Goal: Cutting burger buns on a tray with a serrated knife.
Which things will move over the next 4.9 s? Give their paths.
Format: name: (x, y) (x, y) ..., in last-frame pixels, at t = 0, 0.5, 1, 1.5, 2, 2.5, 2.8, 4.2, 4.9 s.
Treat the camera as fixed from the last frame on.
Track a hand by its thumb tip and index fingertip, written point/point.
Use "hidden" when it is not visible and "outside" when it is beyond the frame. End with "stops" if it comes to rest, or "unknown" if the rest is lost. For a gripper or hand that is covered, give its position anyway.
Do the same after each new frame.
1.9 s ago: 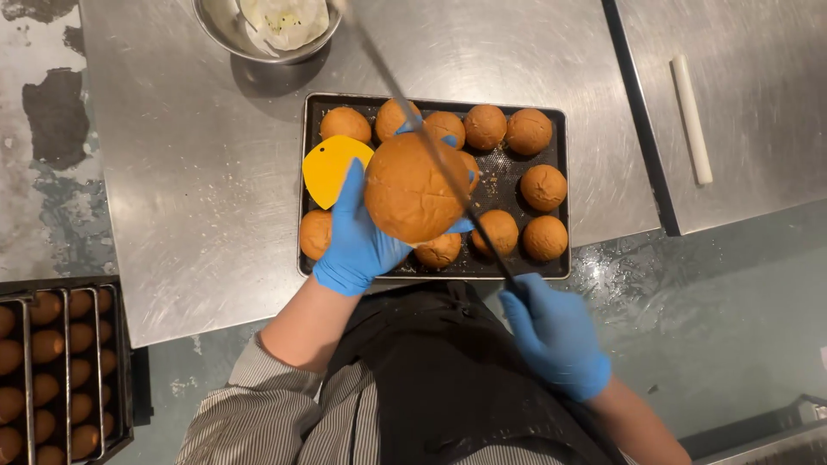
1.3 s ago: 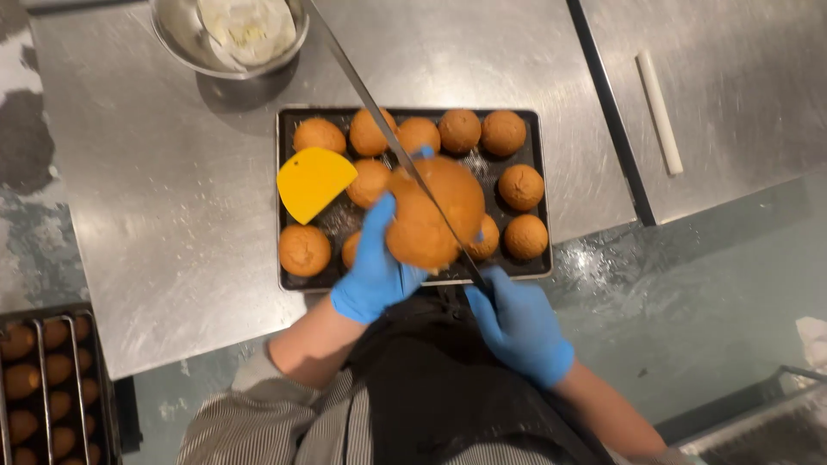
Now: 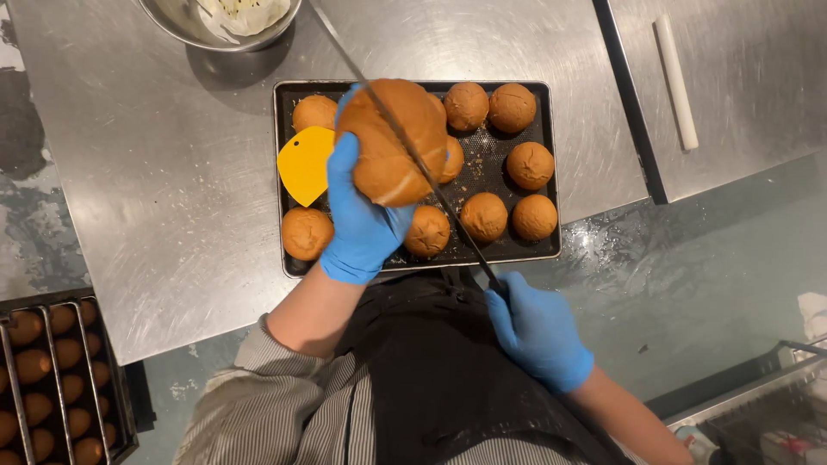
long serrated knife: (407, 145) (444, 140) (568, 134) (525, 88) (480, 61) (464, 79) (465, 55) (342, 124) (359, 115)
golden burger bun: (392, 142) (478, 153) (494, 164) (440, 127) stops
golden burger bun: (530, 165) (530, 165) (530, 165) (530, 165) (530, 165) (477, 162) (321, 145) (214, 114) (283, 101)
left hand: (356, 149)/(394, 119) (415, 163)/(445, 145) (463, 167)/(457, 156) (491, 184)/(486, 155) (294, 176)/(251, 162) (305, 182)/(270, 164) (410, 163)/(419, 137) (307, 145)/(342, 110) (340, 149)/(378, 118)
right hand: (488, 294)/(494, 286) (488, 279)/(496, 276) (537, 188)/(535, 192) (510, 156)/(505, 163) (489, 137)/(489, 144) (484, 150)/(479, 145) (474, 147)/(459, 133) (452, 237)/(457, 227) (450, 244)/(459, 240)

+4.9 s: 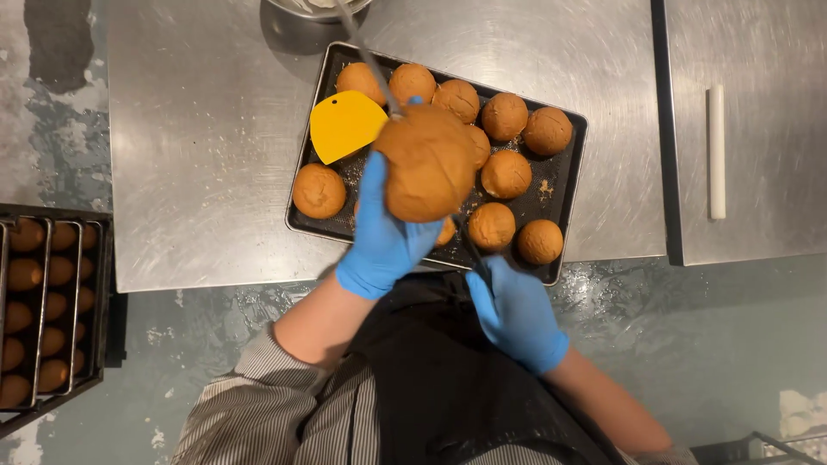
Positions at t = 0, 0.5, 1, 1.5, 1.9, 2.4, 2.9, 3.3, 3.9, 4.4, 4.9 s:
long serrated knife: (406, 132) (418, 148) (448, 149) (419, 147) (404, 162) (467, 151) (487, 155) (502, 149) (631, 145) (608, 121) (584, 159)
golden burger bun: (424, 163) (417, 164) (463, 181) (439, 165) (425, 181) (477, 178) (509, 170) (546, 177) (547, 199) (539, 179) (539, 179)
left hand: (386, 165)/(428, 140) (360, 134)/(426, 134) (405, 154)/(448, 137) (388, 152)/(438, 128) (361, 136)/(431, 129) (427, 163)/(454, 130) (445, 150)/(485, 137) (480, 165)/(517, 159) (525, 196)/(514, 203) (537, 245)/(524, 237) (526, 249)/(513, 217)
right hand: (470, 281)/(480, 278) (506, 296)/(512, 287) (493, 289)/(502, 283) (491, 298)/(501, 289) (525, 301)/(531, 289) (504, 286)/(506, 275) (512, 289)/(517, 285) (520, 287)/(526, 285) (553, 209)/(553, 217) (554, 208)/(552, 218) (544, 226)/(536, 227)

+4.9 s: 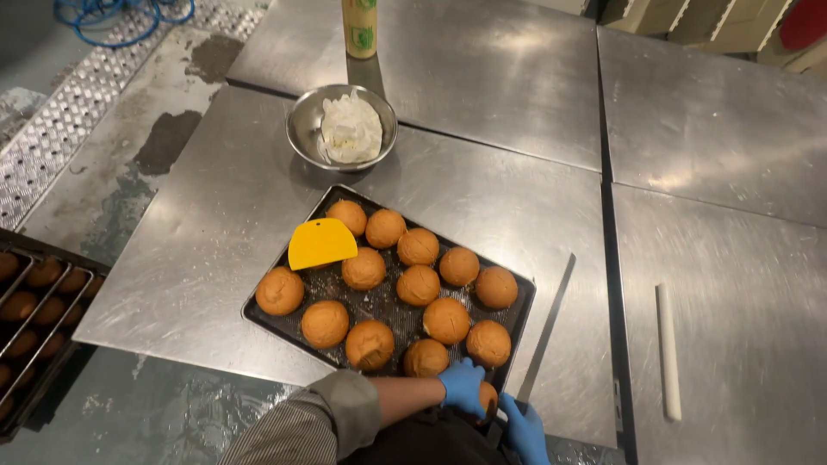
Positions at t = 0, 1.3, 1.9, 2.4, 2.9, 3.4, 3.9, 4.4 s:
long serrated knife: (547, 333) (364, 235) (351, 232) (347, 246) (378, 240) (375, 254) (353, 272) (434, 265)
golden burger bun: (483, 397) (279, 224) (283, 223) (288, 237) (305, 247) (323, 248) (338, 259) (397, 262)
left hand: (482, 418)/(475, 380) (313, 243)/(363, 227) (308, 239)/(362, 231) (307, 235)/(361, 237) (328, 243)/(369, 232) (325, 240)/(368, 232) (322, 232)/(380, 245) (388, 256)/(428, 242)
right hand: (507, 397)/(501, 397) (383, 369)/(392, 360) (376, 382)/(388, 380) (399, 390)/(414, 392) (389, 387)/(397, 388) (393, 393)/(403, 393) (421, 420)/(435, 412) (420, 424)/(426, 422)

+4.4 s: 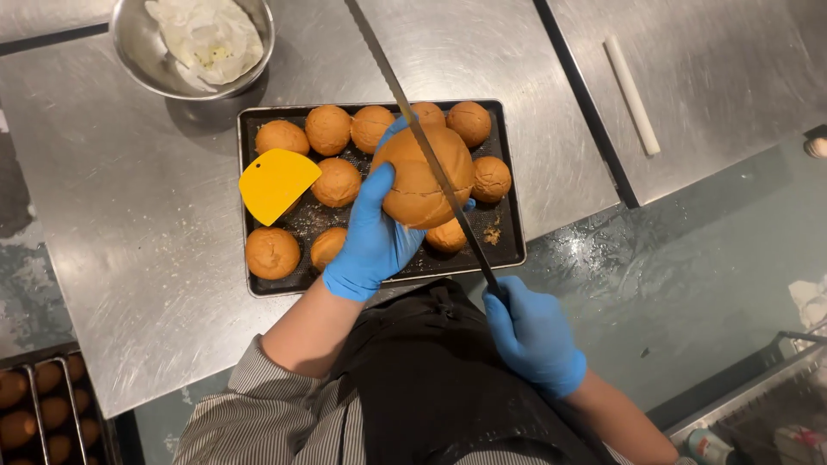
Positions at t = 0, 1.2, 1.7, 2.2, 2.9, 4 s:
long serrated knife: (424, 145) (567, 254) (525, 180) (498, 163) (468, 120) (396, 138)
golden burger bun: (423, 176) (461, 165) (489, 247) (466, 235) stops
golden burger bun: (447, 234) (447, 234) (447, 234) (425, 236) (376, 170) (393, 144)
left hand: (384, 166)/(412, 124) (443, 161)/(453, 154) (455, 244)/(441, 224) (438, 242)/(411, 217) (335, 166)/(381, 137) (378, 154)/(405, 116)
right hand: (488, 298)/(491, 293) (536, 320)/(536, 324) (499, 255)/(495, 265) (481, 238)/(479, 248) (493, 246)/(488, 251) (481, 275)/(485, 270)

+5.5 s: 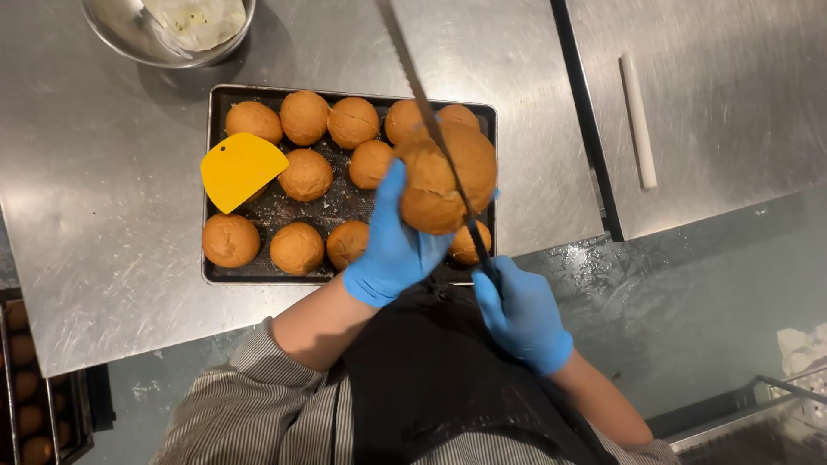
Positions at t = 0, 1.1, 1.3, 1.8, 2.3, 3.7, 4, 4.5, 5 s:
long serrated knife: (439, 142) (427, 142) (414, 143) (420, 139) (538, 172) (343, 161) (372, 172) (349, 164) (375, 164)
golden burger bun: (445, 177) (420, 166) (391, 144) (422, 158) (450, 260) (428, 241) stops
golden burger bun: (349, 244) (349, 244) (349, 244) (349, 244) (349, 244) (289, 219) (310, 246) (277, 240) (267, 243)
left hand: (384, 162)/(434, 137) (375, 149)/(409, 115) (358, 133)/(399, 106) (378, 158)/(418, 126) (452, 250)/(442, 236) (294, 204)/(338, 170) (334, 229)/(355, 183) (308, 228)/(357, 180) (282, 201)/(351, 165)
right hand: (476, 285)/(485, 284) (480, 281)/(481, 275) (485, 296)/(491, 291) (475, 292)/(481, 287) (549, 292)/(544, 294) (420, 292)/(429, 281) (427, 309)/(438, 300) (428, 308)/(438, 306) (450, 313)/(458, 308)

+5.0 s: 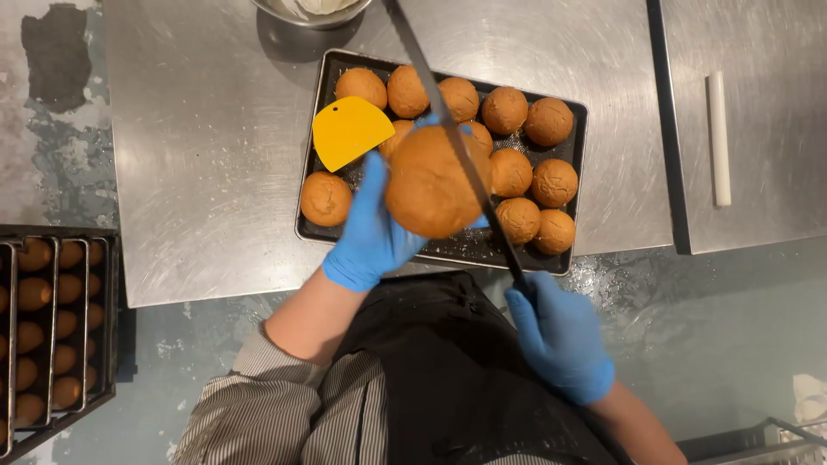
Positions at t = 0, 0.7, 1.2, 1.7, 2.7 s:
long serrated knife: (455, 139) (434, 155) (445, 195) (449, 139) (626, 166)
golden burger bun: (437, 181) (441, 175) (422, 178) (442, 153) (467, 219)
left hand: (374, 162)/(436, 137) (390, 161)/(440, 132) (363, 142)/(434, 131) (395, 144)/(431, 113) (458, 196)/(456, 189)
right hand: (511, 294)/(518, 290) (495, 298)/(509, 296) (538, 308)/(549, 299) (501, 295)/(507, 283) (602, 285)/(594, 289)

